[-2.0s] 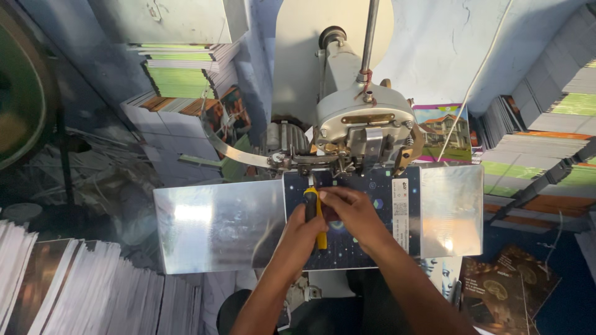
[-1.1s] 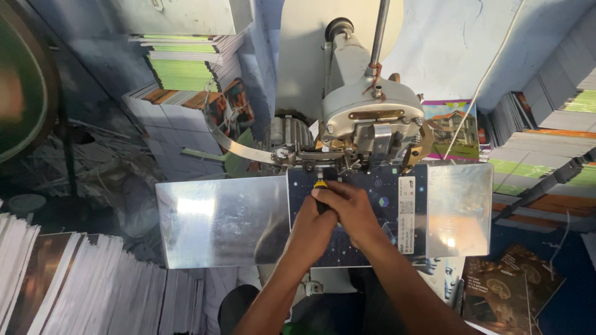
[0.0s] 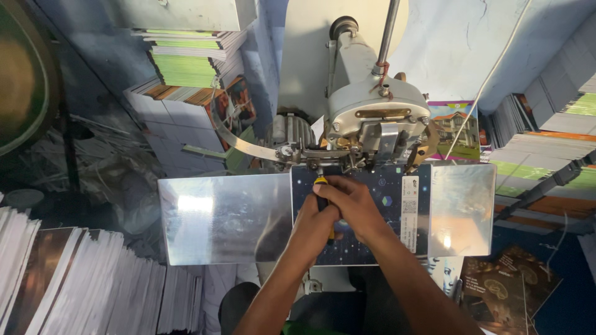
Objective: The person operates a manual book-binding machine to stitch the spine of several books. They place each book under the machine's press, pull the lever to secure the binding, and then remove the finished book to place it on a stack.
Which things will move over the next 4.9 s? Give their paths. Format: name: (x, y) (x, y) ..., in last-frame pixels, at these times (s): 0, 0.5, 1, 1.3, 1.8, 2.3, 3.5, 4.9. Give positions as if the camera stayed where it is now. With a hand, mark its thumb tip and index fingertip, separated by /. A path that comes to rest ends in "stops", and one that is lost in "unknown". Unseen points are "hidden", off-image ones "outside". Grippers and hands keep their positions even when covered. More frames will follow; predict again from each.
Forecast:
left hand: (337, 204)/(338, 199) (329, 205)/(323, 204) (330, 215)/(317, 200) (331, 215)/(317, 194) (334, 216)/(321, 198) (333, 215)/(321, 199) (333, 216)/(319, 200) (334, 210)/(323, 196)
right hand: (320, 188)/(316, 185) (320, 187)/(317, 176) (325, 189)/(322, 175) (327, 190)/(323, 175) (333, 190)/(330, 175) (333, 190)/(332, 173) (326, 189)/(326, 174) (333, 188)/(330, 173)

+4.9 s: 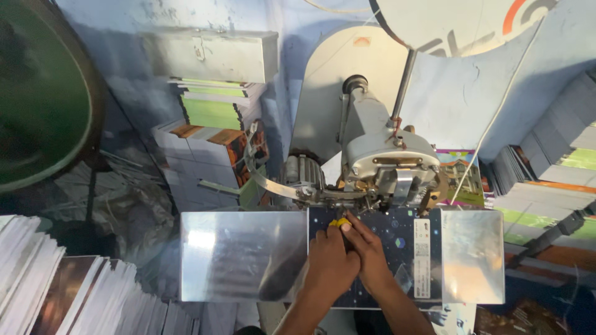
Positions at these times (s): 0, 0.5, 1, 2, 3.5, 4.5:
yellow and black pliers: (337, 226) (342, 228) (345, 228) (343, 230) (346, 235) (321, 256)
left hand: (348, 252)/(338, 237) (352, 254)/(340, 236) (356, 255)/(343, 239) (357, 256)/(344, 244) (357, 258)/(343, 246) (328, 286)/(324, 277)
right hand: (348, 229)/(344, 215) (352, 229)/(348, 214) (354, 229)/(348, 216) (351, 232)/(341, 229) (366, 228)/(359, 223) (345, 225)/(338, 216)

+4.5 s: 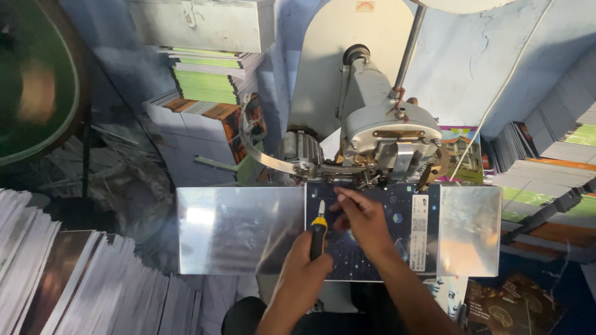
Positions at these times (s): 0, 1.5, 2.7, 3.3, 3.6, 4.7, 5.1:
yellow and black pliers: (319, 230) (365, 196) (388, 100) stops
blue and white notebook with face cover: (372, 232) (372, 232) (371, 233) (382, 233) stops
left hand: (326, 258)/(321, 250) (344, 224)/(336, 203) (319, 216)/(315, 192) (332, 221)/(328, 194) stops
right hand: (343, 200)/(336, 191) (388, 179)/(379, 183) (450, 117)/(453, 107) (402, 200)/(402, 181) stops

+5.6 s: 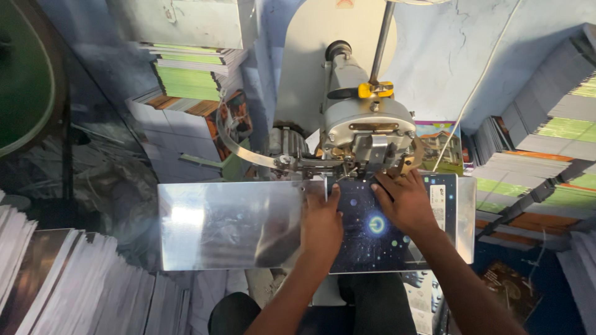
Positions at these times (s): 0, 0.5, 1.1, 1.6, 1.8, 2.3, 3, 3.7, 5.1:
blue and white notebook with face cover: (391, 223) (405, 223) (407, 221) (408, 222) (408, 222) (444, 222) (521, 232) (539, 239) (585, 277)
left hand: (339, 213)/(337, 185) (352, 213)/(348, 185) (354, 215)/(350, 185) (353, 214)/(350, 186) (353, 214)/(351, 186) (404, 239)/(390, 214) (503, 234)/(490, 219) (488, 217)/(495, 213) (398, 221)/(397, 212)
right hand: (376, 187)/(377, 173) (387, 188)/(391, 174) (390, 187)/(393, 177) (390, 194)/(405, 184) (400, 204)/(408, 174) (436, 203)/(444, 177) (507, 251)/(505, 238) (551, 302)/(543, 282) (595, 323)/(587, 320)

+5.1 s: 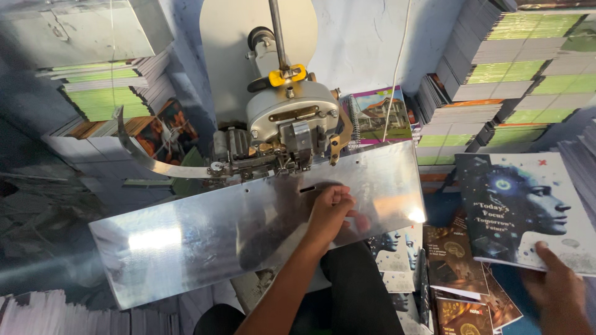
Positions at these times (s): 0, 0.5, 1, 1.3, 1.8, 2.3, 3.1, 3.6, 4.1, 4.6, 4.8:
blue and white notebook with face cover: (524, 210) (462, 234) (437, 242) (437, 242) (437, 242) (437, 242) hidden hidden hidden hidden hidden
left hand: (349, 201)/(349, 191) (351, 203)/(350, 194) (328, 210)/(327, 200) (302, 215)/(298, 203) (220, 239)/(211, 223) outside outside outside outside outside outside
right hand: (541, 248)/(535, 247) (480, 280)/(500, 247) (454, 216)/(473, 210) (371, 210)/(379, 186) (282, 216)/(275, 191) (246, 212)/(241, 183) (245, 211)/(239, 182) (226, 233)/(228, 224) (63, 270)/(72, 274) (42, 299)/(36, 284) (108, 267)/(105, 251)

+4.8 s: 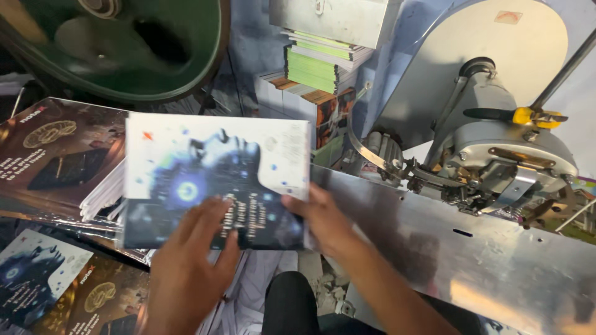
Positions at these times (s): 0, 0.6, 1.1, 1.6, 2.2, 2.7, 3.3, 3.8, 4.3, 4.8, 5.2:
blue and white notebook with face cover: (217, 182) (298, 199) (317, 207) (322, 211) (324, 212) (298, 201) (245, 195) (253, 185) (270, 187) (284, 199) (295, 206)
left hand: (234, 233)/(225, 203) (285, 172)/(292, 137) (304, 177)/(307, 147) (307, 183)/(308, 156) (259, 166)/(254, 160) (235, 225)/(236, 200) (190, 225)/(191, 204) (150, 185)/(174, 186) (195, 156)/(204, 152) (235, 159)/(237, 156) (251, 162)/(246, 160)
right hand: (283, 199)/(279, 184) (359, 220)/(353, 198) (373, 229)/(367, 211) (378, 232)/(372, 215) (379, 232)/(373, 216) (357, 218)/(352, 200) (335, 254)/(340, 205) (320, 249)/(317, 240) (331, 209)/(323, 200) (343, 191)/(340, 201) (351, 189)/(357, 210)

